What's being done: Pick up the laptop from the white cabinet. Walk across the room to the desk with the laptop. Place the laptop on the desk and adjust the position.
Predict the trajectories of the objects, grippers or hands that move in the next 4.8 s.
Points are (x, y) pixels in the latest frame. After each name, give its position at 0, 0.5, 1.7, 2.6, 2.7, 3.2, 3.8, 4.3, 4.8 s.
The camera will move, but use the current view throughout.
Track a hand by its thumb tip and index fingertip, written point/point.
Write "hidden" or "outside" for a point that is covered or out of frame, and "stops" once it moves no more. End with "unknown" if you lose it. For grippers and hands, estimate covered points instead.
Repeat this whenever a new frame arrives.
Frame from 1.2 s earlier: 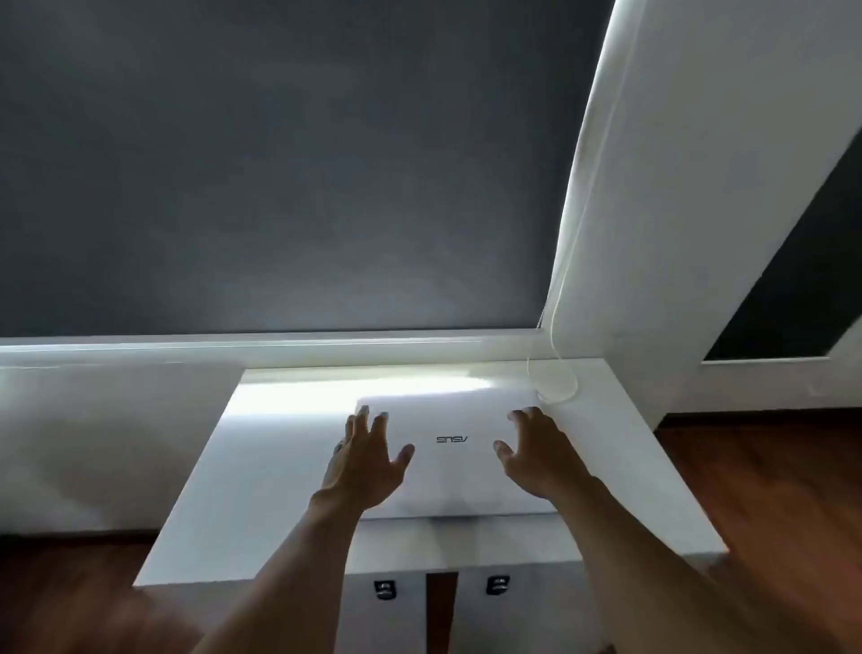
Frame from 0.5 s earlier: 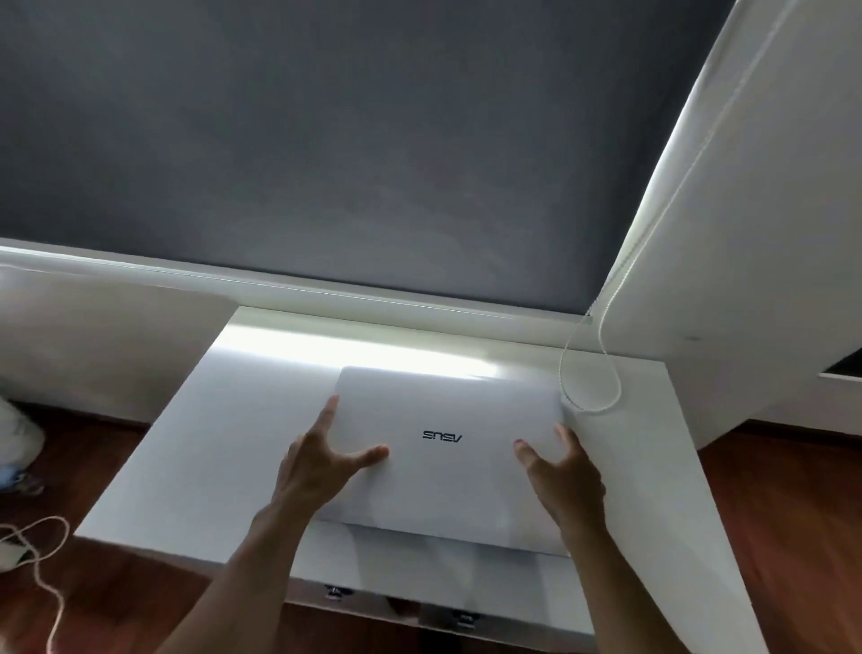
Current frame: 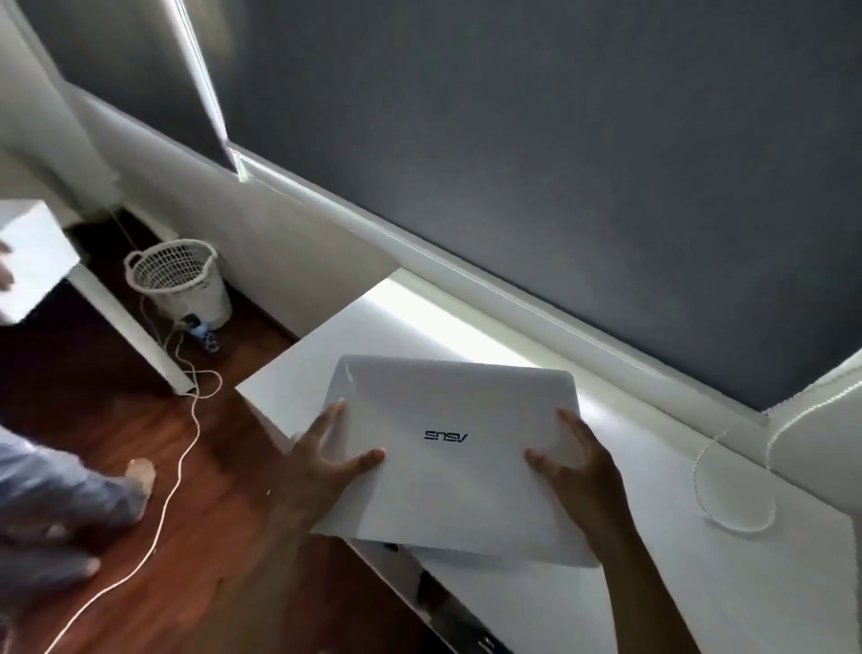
white ASUS laptop: (448, 450) (158, 596) hidden hidden hidden hidden hidden hidden hidden
left hand: (385, 451)/(343, 399) outside unknown
right hand: (527, 450)/(558, 412) (251, 511)/(260, 444) unknown

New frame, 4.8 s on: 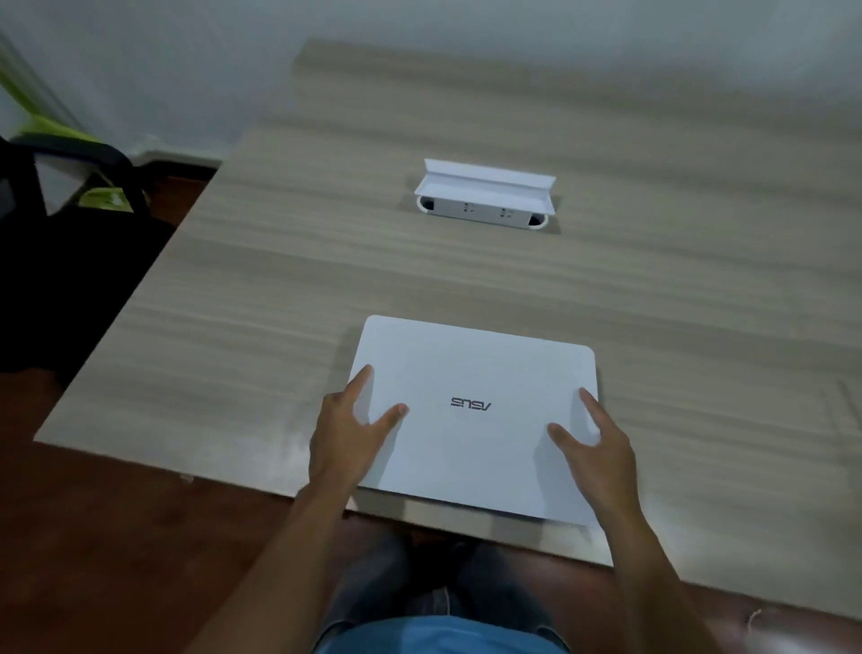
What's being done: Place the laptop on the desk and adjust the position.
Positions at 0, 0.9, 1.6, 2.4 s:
white ASUS laptop: (473, 414) (472, 349) (470, 348) (478, 297)
left hand: (405, 402)/(366, 363) (413, 339)/(382, 318) (423, 413)/(380, 339) (439, 352)/(396, 288)
right hand: (554, 423)/(581, 387) (540, 362)/(566, 337) (505, 438)/(563, 374) (523, 373)/(570, 322)

